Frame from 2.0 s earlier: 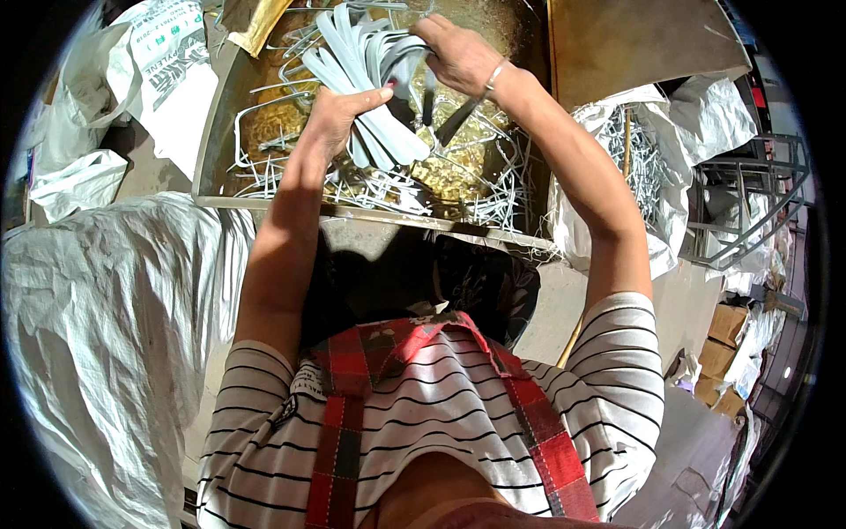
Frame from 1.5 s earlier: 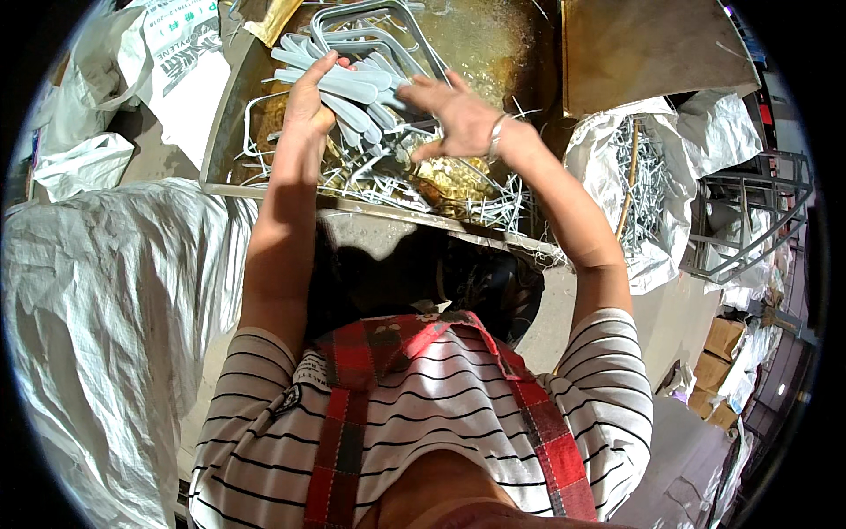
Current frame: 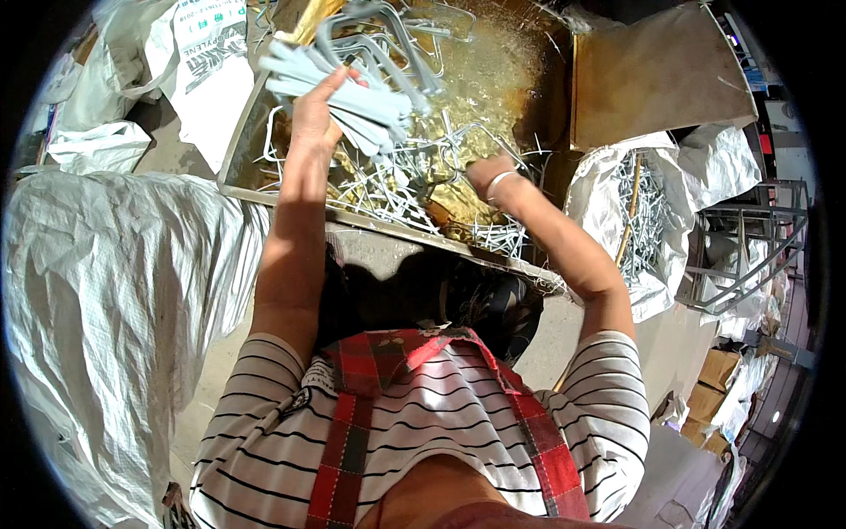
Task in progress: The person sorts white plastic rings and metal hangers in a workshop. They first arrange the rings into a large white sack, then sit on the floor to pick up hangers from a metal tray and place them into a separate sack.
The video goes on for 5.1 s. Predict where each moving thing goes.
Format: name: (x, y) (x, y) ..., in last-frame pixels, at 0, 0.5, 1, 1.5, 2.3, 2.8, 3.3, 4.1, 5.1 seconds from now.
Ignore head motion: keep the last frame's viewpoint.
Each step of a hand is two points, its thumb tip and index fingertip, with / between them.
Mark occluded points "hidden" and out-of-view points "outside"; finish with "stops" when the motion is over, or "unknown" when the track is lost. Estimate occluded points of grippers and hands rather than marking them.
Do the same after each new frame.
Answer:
bundle of grey plastic handles: (352, 82) (427, 108) (427, 131) (407, 153) (402, 135) (325, 221) hidden (25, 341) hidden
large white woven sack: (116, 324) (116, 324) (116, 324) (116, 324) (116, 324) (116, 324) (102, 311) (102, 306) (124, 320)
left hand: (343, 72)/(350, 72) (436, 146)/(436, 119) (370, 95)/(375, 97) (371, 79)/(411, 94) (342, 114)/(387, 106) (296, 494)/(199, 318) unknown
right hand: (478, 190)/(476, 175) (471, 91)/(457, 90) (508, 124)/(497, 119) (428, 233)/(413, 197) (427, 150)/(424, 147) (439, 143)/(414, 96) unknown

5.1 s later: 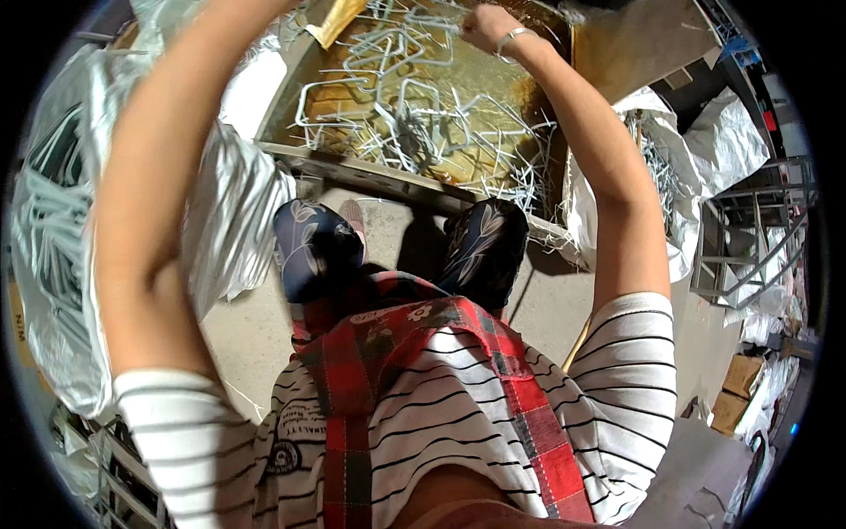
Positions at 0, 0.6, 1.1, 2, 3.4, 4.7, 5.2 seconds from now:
bundle of grey plastic handles: hidden (417, 103) (429, 70) (344, 88) (367, 43) (378, 81) (291, 86)
left hand: outside (387, 80)/(397, 84) (423, 70)/(423, 77) (349, 68)/(349, 72) (397, 54)/(402, 54) (370, 54)/(376, 59) (290, 63)/(285, 57)
right hand: (464, 32)/(472, 30) (497, 153)/(500, 151) (418, 101)/(439, 97) (450, 73)/(448, 72) (483, 88)/(468, 80) (430, 47)/(426, 42) (410, 134)/(407, 134)

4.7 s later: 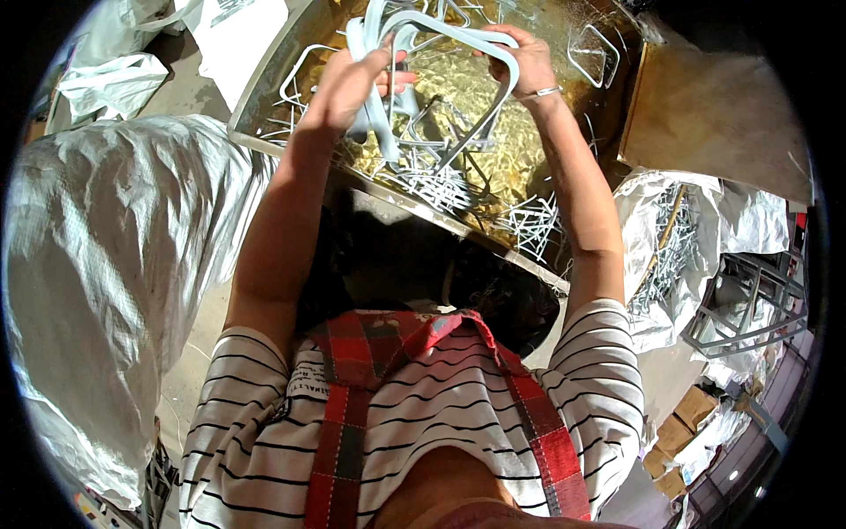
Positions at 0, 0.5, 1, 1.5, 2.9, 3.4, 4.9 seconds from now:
bundle of grey plastic handles: (397, 79) (267, 77) (247, 77) (248, 72) (392, 80) (325, 44) (433, 77)
left hand: (391, 42)/(399, 46) (266, 42)/(261, 30) (257, 49)/(248, 38) (270, 43)/(260, 35) (354, 39)/(353, 43) (383, 40)/(374, 39) (391, 36)/(409, 50)
right hand: (483, 42)/(477, 31) (424, 125)/(420, 123) (397, 124)/(388, 114) (409, 113)/(408, 113) (438, 155)/(480, 91) (591, 131)/(597, 124) (433, 130)/(441, 95)

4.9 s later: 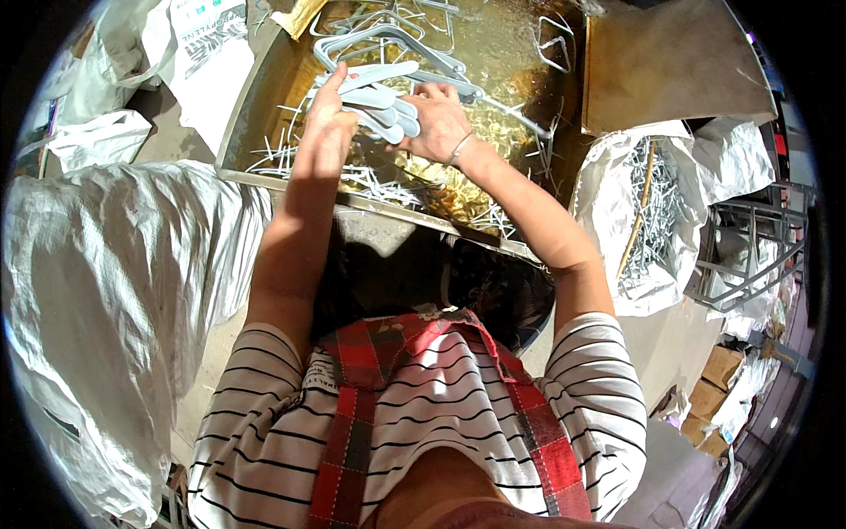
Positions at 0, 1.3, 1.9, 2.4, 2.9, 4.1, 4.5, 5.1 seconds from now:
bundle of grey plastic handles: (383, 90) (390, 85) (428, 122) (384, 144) (401, 153) (83, 488) hidden hidden
left hand: (341, 62)/(359, 72) (407, 91)/(398, 86) (430, 147)/(434, 124) (345, 74)/(380, 81) (323, 137)/(367, 101) (155, 517)/(147, 527) outside (399, 140)/(399, 132)
right hand: (392, 136)/(393, 104) (601, 138)/(611, 135) (482, 102)/(473, 99) (430, 220)/(401, 165) (433, 140)/(427, 142) (54, 421)/(30, 359) unknown

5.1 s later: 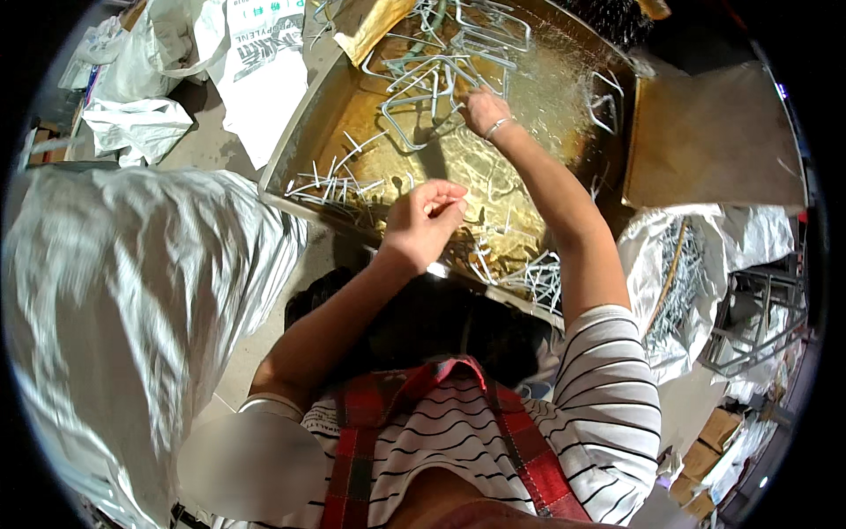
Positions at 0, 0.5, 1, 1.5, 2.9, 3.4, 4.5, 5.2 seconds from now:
bundle of grey plastic handles: hidden hidden (435, 158) (401, 191) (385, 153) (400, 177) (402, 169) (409, 162)
left hand: (460, 207)/(460, 197) (442, 175)/(447, 173) (419, 146)/(421, 166) (395, 153)/(400, 163) (398, 139)/(396, 138) (401, 150)/(404, 157) (406, 159)/(412, 150) (434, 156)/(434, 150)
right hand: (466, 109)/(465, 105) (424, 99)/(424, 97) (435, 154)/(441, 149) (406, 99)/(398, 78) (441, 104)/(450, 103) (471, 145)/(473, 143) (484, 96)/(484, 90) (499, 110)/(498, 108)

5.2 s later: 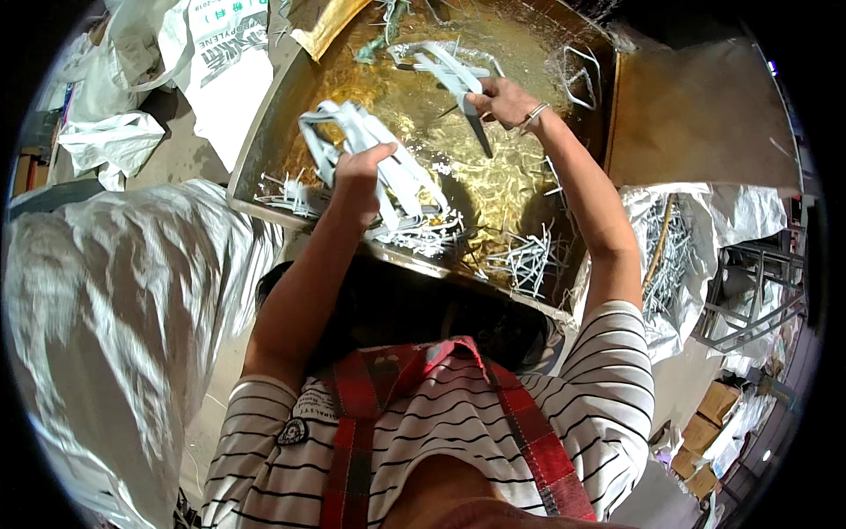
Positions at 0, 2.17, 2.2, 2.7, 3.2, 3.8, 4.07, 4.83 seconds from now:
bundle of grey plastic handles: (370, 159) (461, 181) (461, 177) (403, 142) (370, 126) (241, 114) (401, 129) (435, 151)
left hand: (396, 151)/(396, 144) (485, 178)/(476, 160) (482, 175)/(471, 153) (367, 88)/(373, 99) (310, 83)/(319, 89) (248, 86)/(244, 83) (428, 158)/(415, 145) (453, 167)/(440, 145)
right hand: (466, 97)/(466, 95) (501, 101)/(503, 73) (497, 96)/(502, 64) (446, 222)/(457, 211) (465, 216)/(444, 192) (495, 194)/(499, 199) (472, 193)/(487, 191) (493, 136)/(495, 154)

